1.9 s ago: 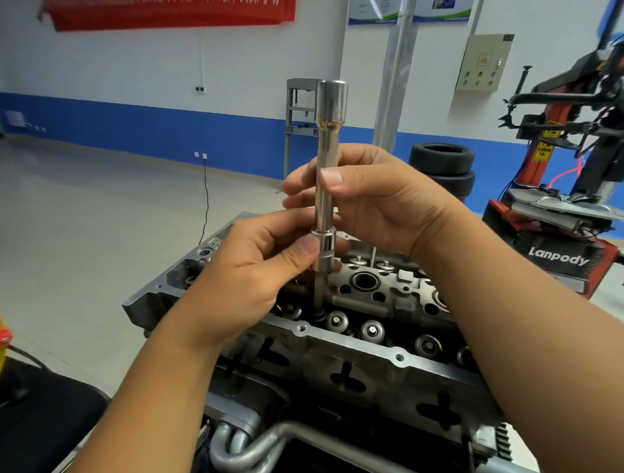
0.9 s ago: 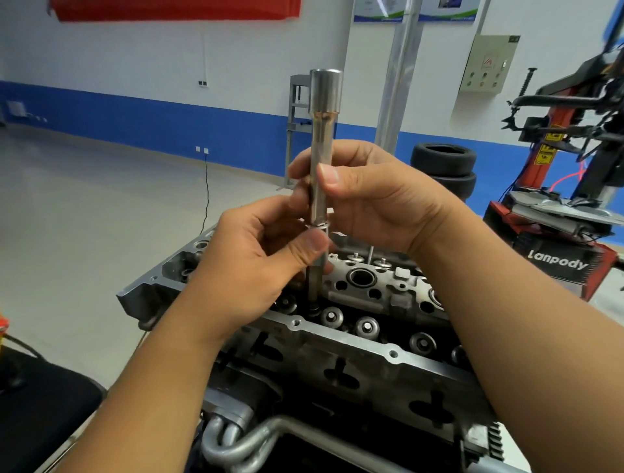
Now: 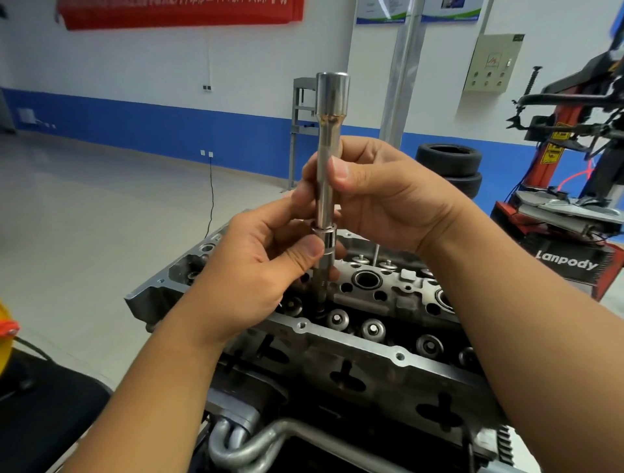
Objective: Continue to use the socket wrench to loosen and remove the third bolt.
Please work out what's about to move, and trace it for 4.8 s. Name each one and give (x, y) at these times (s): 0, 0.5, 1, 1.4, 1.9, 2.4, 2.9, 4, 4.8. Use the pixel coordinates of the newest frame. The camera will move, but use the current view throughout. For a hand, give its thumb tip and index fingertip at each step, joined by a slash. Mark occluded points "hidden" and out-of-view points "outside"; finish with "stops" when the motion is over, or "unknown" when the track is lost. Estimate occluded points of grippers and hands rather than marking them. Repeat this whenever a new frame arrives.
left hand: (322, 237)/(336, 190) (326, 243)/(345, 224) (351, 253)/(338, 224) (343, 256)/(330, 226) (344, 260)/(337, 235) (332, 255)/(332, 224) (332, 250)/(336, 215) (338, 258)/(326, 231) (337, 249)/(340, 227)
right hand: (323, 169)/(306, 179) (321, 164)/(305, 173) (329, 170)/(311, 170) (331, 168)/(305, 166) (325, 161)/(297, 164) (329, 162)/(296, 144) (326, 162)/(303, 164) (324, 170)/(298, 170) (324, 166)/(313, 175)

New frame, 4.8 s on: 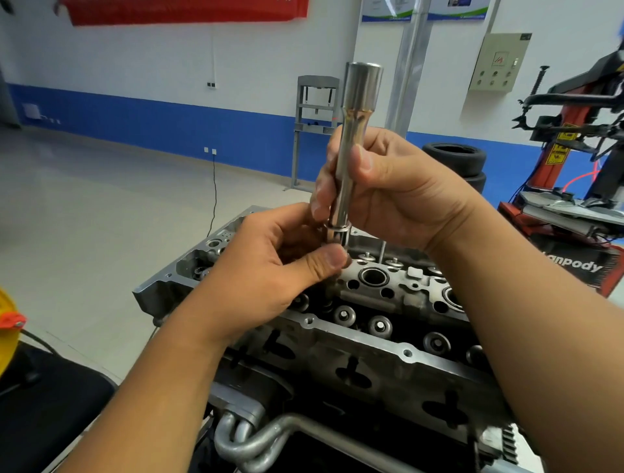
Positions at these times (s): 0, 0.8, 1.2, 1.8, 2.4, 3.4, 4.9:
chrome socket extension bar with bit: (343, 188) (336, 185) (337, 185) (328, 184) (333, 183) (335, 183) (329, 182)
left hand: (346, 245)/(349, 223) (337, 252)/(333, 218) (337, 247)/(345, 210) (347, 253)/(339, 221) (356, 258)/(335, 225) (332, 253)/(334, 223) (326, 231)/(348, 208)
right hand: (336, 161)/(323, 171) (336, 153)/(308, 165) (335, 148)/(309, 162) (327, 151)/(300, 161) (332, 151)/(304, 159) (334, 151)/(302, 162) (326, 141)/(300, 163)

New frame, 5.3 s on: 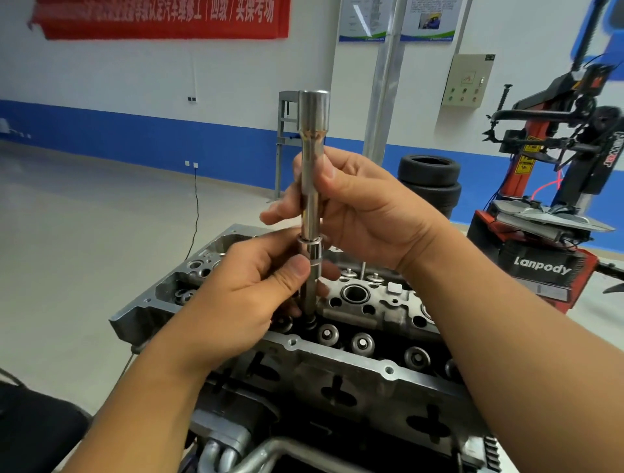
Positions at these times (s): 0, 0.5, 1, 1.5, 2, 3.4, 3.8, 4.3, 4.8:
chrome socket extension bar with bit: (311, 207) (313, 205) (309, 207) (303, 208) (310, 206) (318, 213) (320, 204) (319, 201) (324, 203)
left hand: (312, 251)/(335, 234) (311, 247)/(330, 224) (331, 260)/(310, 248) (301, 254)/(322, 237) (299, 242)/(323, 224) (321, 261)/(331, 243) (308, 242)/(335, 223) (307, 240)/(337, 225) (308, 241)/(337, 229)
right hand: (304, 165)/(296, 184) (307, 174)/(288, 186) (301, 200)/(317, 217) (296, 215)/(297, 223) (325, 196)/(297, 219) (292, 226)/(316, 227) (314, 207)/(302, 210) (313, 194)/(293, 206) (318, 197)/(297, 210)

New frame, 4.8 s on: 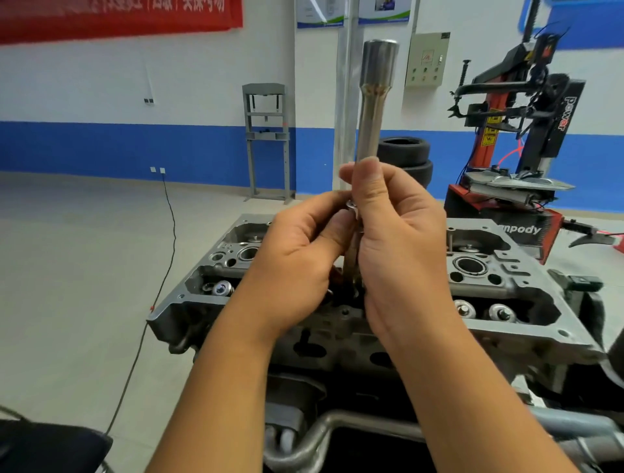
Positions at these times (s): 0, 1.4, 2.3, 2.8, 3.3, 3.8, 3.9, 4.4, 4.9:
chrome socket extension bar with bit: (364, 170) (361, 169) (353, 171) (360, 170) (361, 168) (363, 167) (362, 165) (353, 167) (352, 165)
left hand: (349, 211)/(372, 197) (362, 233)/(358, 209) (354, 223)/(367, 207) (359, 239)/(359, 220) (356, 233)/(360, 214) (359, 229)/(363, 213) (353, 223)/(371, 208) (352, 227)/(367, 208) (347, 214)/(365, 208)
right hand: (363, 161)/(337, 179) (340, 174)/(341, 182) (367, 162)/(331, 186) (358, 168)/(336, 182) (339, 173)/(342, 185) (349, 172)/(343, 183) (361, 167)/(338, 187) (370, 164)/(329, 187) (357, 160)/(328, 189)

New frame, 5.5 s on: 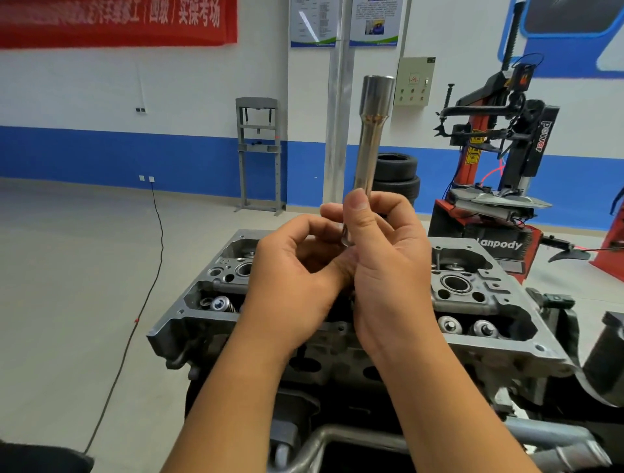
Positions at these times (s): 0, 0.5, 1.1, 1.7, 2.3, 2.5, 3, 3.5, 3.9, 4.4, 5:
left hand: (359, 250)/(352, 235) (356, 244)/(366, 231) (354, 246)/(357, 234) (357, 250)/(373, 231) (348, 243)/(360, 231) (360, 251)/(368, 229) (352, 245)/(371, 230) (354, 245)/(368, 234) (356, 246)/(366, 235) (359, 255)/(356, 239) (359, 243)/(374, 239)
right hand: (352, 196)/(344, 206) (354, 196)/(338, 210) (364, 188)/(335, 207) (344, 196)/(339, 207) (365, 190)/(339, 204) (357, 191)/(340, 208) (369, 188)/(337, 211) (371, 189)/(334, 203) (371, 186)/(338, 206) (348, 198)/(340, 208) (372, 188)/(337, 204)

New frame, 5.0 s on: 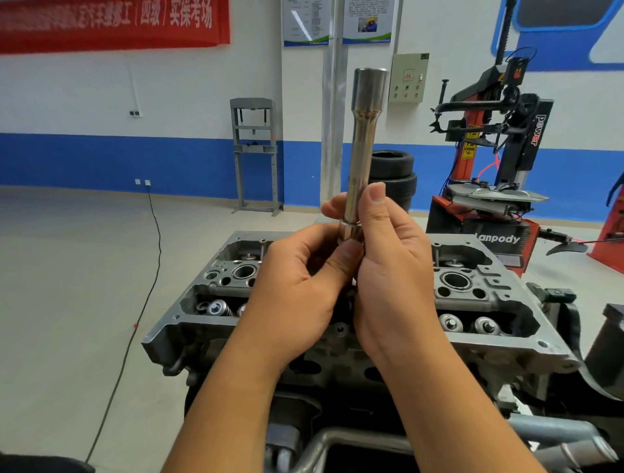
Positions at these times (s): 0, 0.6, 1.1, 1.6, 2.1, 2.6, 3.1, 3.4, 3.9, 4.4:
chrome socket extension bar with bit: (357, 186) (361, 187) (363, 186) (342, 187) (357, 187) (360, 187) stops
left hand: (357, 242)/(372, 238) (354, 244)/(352, 238) (357, 249)/(370, 235) (353, 258)/(362, 232) (356, 270)/(363, 238) (357, 267)/(368, 235) (358, 268)/(376, 236) (358, 273)/(361, 237) (357, 265)/(359, 240) (360, 274)/(359, 241)
right hand: (368, 186)/(333, 203) (354, 192)/(341, 207) (341, 197)/(334, 211) (326, 208)/(336, 208) (335, 200)/(337, 210) (343, 197)/(335, 209) (351, 193)/(340, 211) (339, 193)/(339, 209) (336, 200)/(339, 209) (347, 197)/(344, 206)

